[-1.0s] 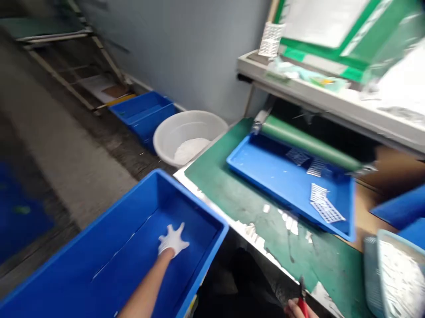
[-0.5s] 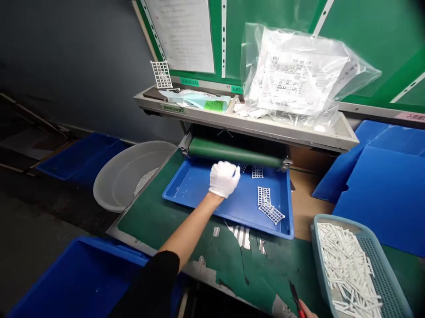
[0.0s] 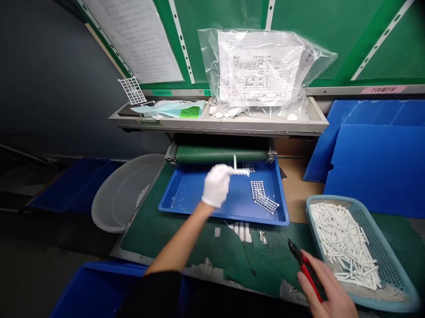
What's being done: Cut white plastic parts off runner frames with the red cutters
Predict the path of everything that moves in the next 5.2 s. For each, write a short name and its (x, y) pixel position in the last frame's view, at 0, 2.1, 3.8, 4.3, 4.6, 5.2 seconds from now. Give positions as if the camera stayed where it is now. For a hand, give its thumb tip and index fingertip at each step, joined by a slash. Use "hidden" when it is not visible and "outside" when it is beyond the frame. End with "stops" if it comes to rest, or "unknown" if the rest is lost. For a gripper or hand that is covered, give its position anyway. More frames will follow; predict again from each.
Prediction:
red-handled cutters: hidden (367, 277) (240, 299) (277, 286) (310, 284) (258, 249)
white plastic grid part: (235, 170) (322, 268) (140, 272) (130, 278) stops
white plastic grid part: hidden (231, 163) (231, 163) (231, 163) (231, 165) (233, 236)
left hand: (225, 169)/(229, 167) (351, 233)/(367, 271) (135, 289)/(137, 279) (150, 245)/(156, 243) (236, 172)/(228, 165) (221, 226)/(238, 215)

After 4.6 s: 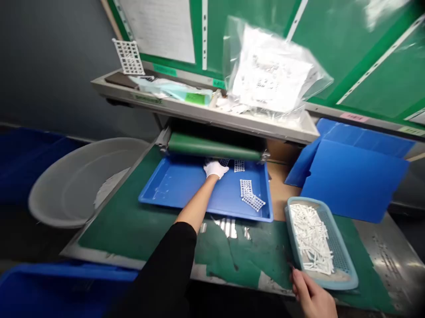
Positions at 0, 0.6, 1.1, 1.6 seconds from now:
red-handled cutters: (294, 272) (254, 241) (293, 271) (347, 282)
white plastic grid part: (223, 163) (230, 229) (271, 267) (333, 291)
left hand: (230, 169)/(221, 162) (223, 217)/(237, 208) (270, 243)/(288, 250) (346, 260)/(365, 293)
right hand: (294, 271)/(290, 279) (255, 250)/(263, 236) (290, 277)/(303, 249) (353, 301)/(345, 257)

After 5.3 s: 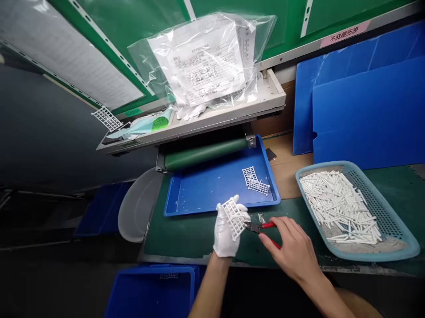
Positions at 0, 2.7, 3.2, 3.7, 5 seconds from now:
red-handled cutters: (262, 228) (232, 309) (247, 302) (286, 261) (289, 235)
white plastic grid part: (234, 217) (179, 299) (178, 280) hidden (181, 277)
white plastic grid part: (250, 176) (250, 176) (250, 176) (250, 176) (268, 216)
left hand: (220, 203)/(235, 197) (190, 300)/(183, 298) (190, 279)/(187, 277) (161, 270)/(164, 260) (270, 226)/(270, 231)
right hand: (267, 236)/(273, 223) outside outside (284, 270)/(291, 276) (288, 239)/(301, 228)

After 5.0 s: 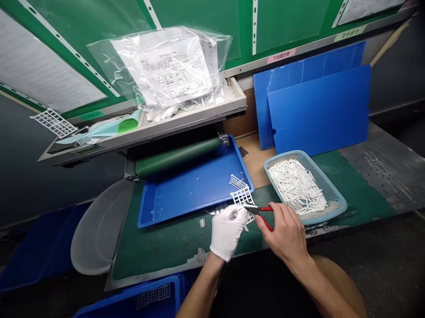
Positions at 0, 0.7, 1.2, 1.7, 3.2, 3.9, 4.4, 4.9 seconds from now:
red-handled cutters: (260, 213) (310, 225) (317, 204) (300, 238) (282, 253) (297, 199) (262, 219) (250, 242)
white plastic grid part: (243, 201) (280, 201) (301, 202) (231, 237) (174, 290) stops
white plastic grid part: (238, 182) (238, 182) (238, 182) (238, 182) (238, 182) (228, 181) (240, 215) (228, 223)
right hand: (259, 215)/(270, 205) (314, 241)/(303, 206) (315, 204)/(322, 205) (296, 231)/(302, 250) (282, 246)/(274, 238) (301, 207)/(296, 196) (265, 229)/(262, 208) (250, 249)/(252, 227)

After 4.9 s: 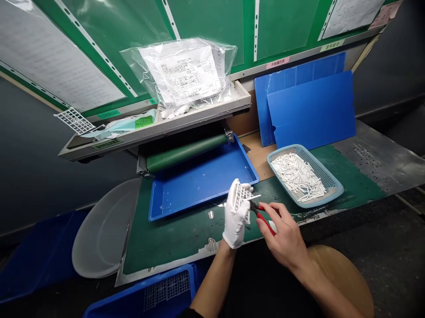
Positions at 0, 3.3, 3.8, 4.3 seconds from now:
red-handled cutters: (262, 215) (257, 269) (256, 277) (254, 270)
white plastic grid part: (242, 198) (202, 280) (205, 274) hidden
left hand: (245, 202)/(238, 181) (201, 292)/(199, 294) (201, 276)/(206, 273) unknown
right hand: (262, 220)/(262, 203) (255, 274)/(269, 280) (253, 279)/(268, 293) (250, 270)/(269, 288)

